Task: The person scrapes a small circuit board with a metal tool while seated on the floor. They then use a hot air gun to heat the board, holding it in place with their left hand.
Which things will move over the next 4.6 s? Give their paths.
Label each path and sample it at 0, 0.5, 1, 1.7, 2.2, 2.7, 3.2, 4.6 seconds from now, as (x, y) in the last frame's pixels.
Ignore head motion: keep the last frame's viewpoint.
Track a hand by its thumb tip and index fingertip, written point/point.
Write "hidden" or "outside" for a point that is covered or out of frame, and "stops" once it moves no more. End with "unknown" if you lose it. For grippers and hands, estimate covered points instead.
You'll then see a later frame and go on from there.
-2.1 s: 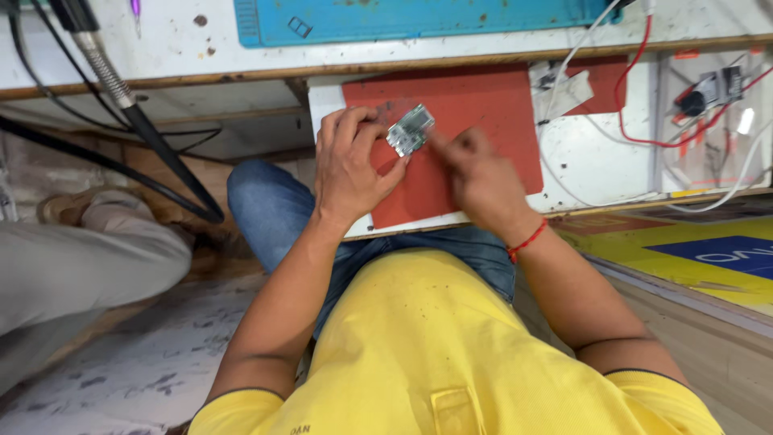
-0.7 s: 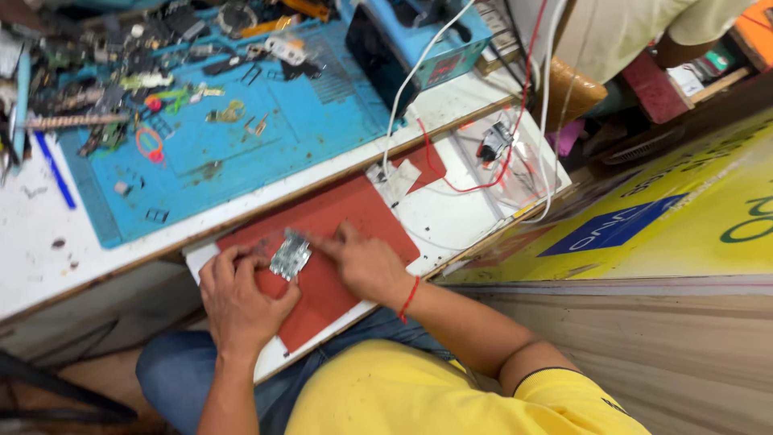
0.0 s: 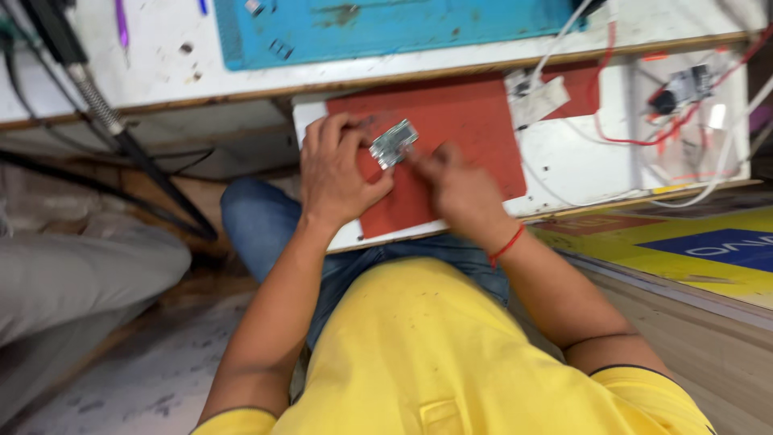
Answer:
purple-handled brush: (407, 151) (405, 139) (402, 128) (393, 149) (401, 149) (401, 152) (395, 152) (406, 128)
right hand: (439, 179)/(407, 149) (443, 167)/(409, 137) (438, 162)/(409, 136) (435, 176)/(398, 147) (441, 169)/(404, 141) (446, 170)/(414, 141) (438, 170)/(403, 142) (431, 163)/(409, 134)

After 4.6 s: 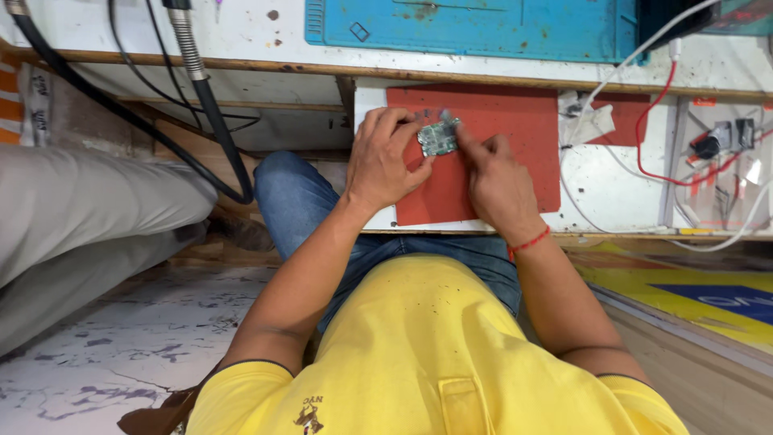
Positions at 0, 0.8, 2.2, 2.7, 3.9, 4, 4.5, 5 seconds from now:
small green circuit board: (438, 138) (439, 137) (434, 131) (443, 139) (421, 143) stops
purple-handled brush: (453, 124) (436, 146) (461, 117) (459, 144) (548, 142) (550, 141) (498, 112) (498, 112)
black hot air gun: (178, 10) (178, 10) (178, 10) (178, 10) (178, 10) (178, 10) outside (412, 177)
left hand: (428, 160)/(419, 126) (424, 157)/(415, 123) (425, 157)/(416, 126) (423, 156)/(417, 128) (316, 105)/(274, 72) (237, 64)/(181, 34) (249, 26)/outside (381, 202)/(368, 170)
right hand: (469, 162)/(454, 131) (472, 167)/(445, 134) (484, 167)/(470, 134) (478, 169)/(460, 132) (551, 151)/(558, 125) (552, 165)/(560, 141) (513, 166)/(547, 126) (463, 177)/(475, 164)

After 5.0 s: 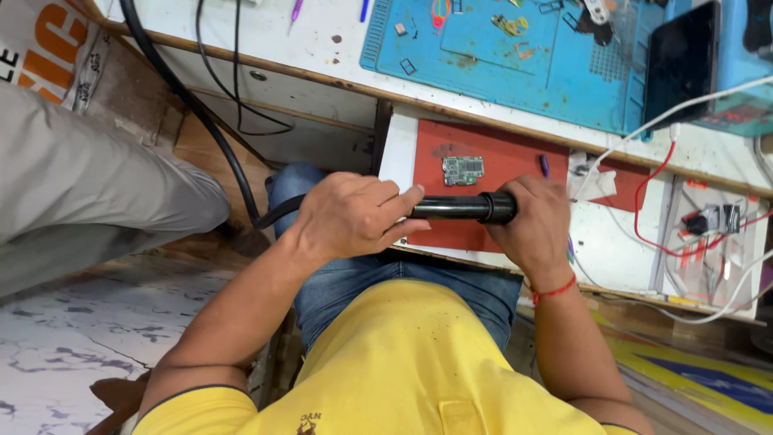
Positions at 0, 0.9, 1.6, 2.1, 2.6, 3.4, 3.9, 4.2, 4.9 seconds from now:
small green circuit board: (463, 170) (463, 170) (456, 177) (448, 179) (450, 179) (449, 177) (462, 166) (456, 174) (463, 175)
black hot air gun: (449, 208) (377, 189) (374, 208) (361, 206) (364, 200) (356, 209) (378, 210) (366, 199) (375, 209)
left hand: (420, 226)/(415, 196) (404, 178)/(401, 165) (409, 199)/(405, 181) (401, 196)/(395, 177) (401, 189)/(394, 171) (391, 198)/(384, 176) (414, 204)/(407, 181) (400, 188)/(391, 168) (411, 199)/(405, 180)
right hand: (487, 215)/(503, 205) (488, 186)/(483, 150) (470, 181)/(459, 156) (464, 179)/(454, 154) (467, 178)/(458, 153) (460, 180)/(454, 155) (473, 178)/(465, 151) stops

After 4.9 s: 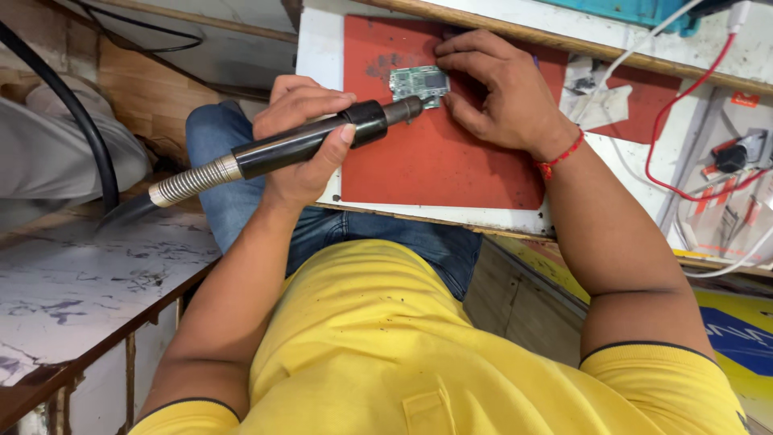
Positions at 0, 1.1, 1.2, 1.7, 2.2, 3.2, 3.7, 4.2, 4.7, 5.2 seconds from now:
small green circuit board: (419, 85) (411, 97) (407, 91) (403, 88) (413, 89) (416, 85) (413, 83) (421, 85) (417, 92) (415, 86)
black hot air gun: (302, 144) (294, 136) (297, 146) (298, 147) (294, 139) (291, 130) (297, 144) (301, 140) (295, 134) (305, 137)
left hand: (355, 127)/(346, 99) (346, 119)/(334, 88) (352, 133)/(342, 100) (354, 138)/(344, 105) (343, 126)/(334, 96) (347, 115)/(333, 84) (355, 137)/(347, 100) (355, 129)/(340, 93) (347, 120)/(335, 86) (360, 133)/(348, 97)
right hand: (445, 90)/(432, 53) (424, 96)/(417, 58) (423, 95)/(417, 56) (428, 98)/(415, 54) (435, 92)/(424, 55) (437, 88)/(422, 53) (442, 90)/(428, 55) (444, 89)/(429, 55) (442, 99)/(429, 60) (436, 87)/(425, 51)

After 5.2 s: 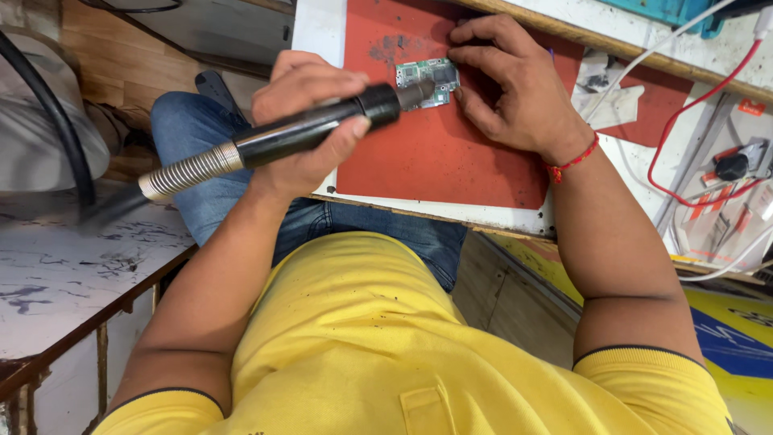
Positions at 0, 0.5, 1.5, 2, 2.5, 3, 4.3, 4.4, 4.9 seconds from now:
small green circuit board: (428, 82) (429, 79) (447, 80) (445, 73) (436, 83) (427, 90) (426, 101) stops
black hot air gun: (312, 128) (304, 137) (292, 121) (292, 123) (296, 126) (304, 130) (296, 131) (305, 147) (305, 140)
left hand: (370, 128)/(359, 89) (360, 131)/(354, 94) (347, 100)/(330, 67) (351, 110)/(337, 74) (359, 119)/(347, 82) (363, 123)/(354, 85) (354, 118)/(348, 81) (362, 131)/(353, 94) (358, 130)/(349, 96)
right hand: (449, 84)/(441, 47) (458, 90)/(451, 54) (451, 99)/(445, 42) (457, 98)/(452, 43) (452, 113)/(448, 52) (450, 94)/(438, 49) (459, 99)/(453, 64) (456, 112)/(450, 70) (462, 110)/(452, 70)

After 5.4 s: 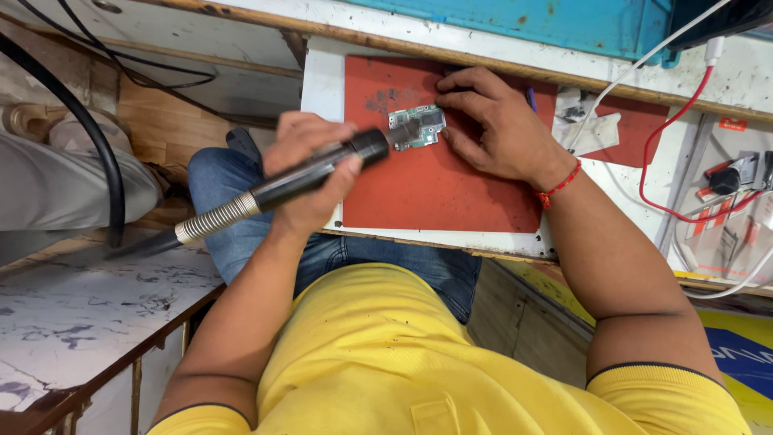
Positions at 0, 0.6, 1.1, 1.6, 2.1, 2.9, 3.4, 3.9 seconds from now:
small green circuit board: (417, 127) (418, 121) (425, 120) (430, 126) (440, 118) (438, 114) (435, 118) (430, 113)
left hand: (358, 165)/(349, 137) (362, 166)/(351, 137) (358, 166)/(349, 138) (359, 168)/(350, 141) (356, 159)/(343, 135) (363, 169)/(351, 138) (362, 163)/(348, 133) (359, 153)/(342, 121)
right hand: (445, 131)/(435, 96) (444, 129)/(434, 95) (457, 126)/(447, 98) (462, 131)/(449, 101) (455, 140)/(447, 98) (456, 135)/(448, 89) (455, 142)/(444, 92) (450, 136)/(445, 90)

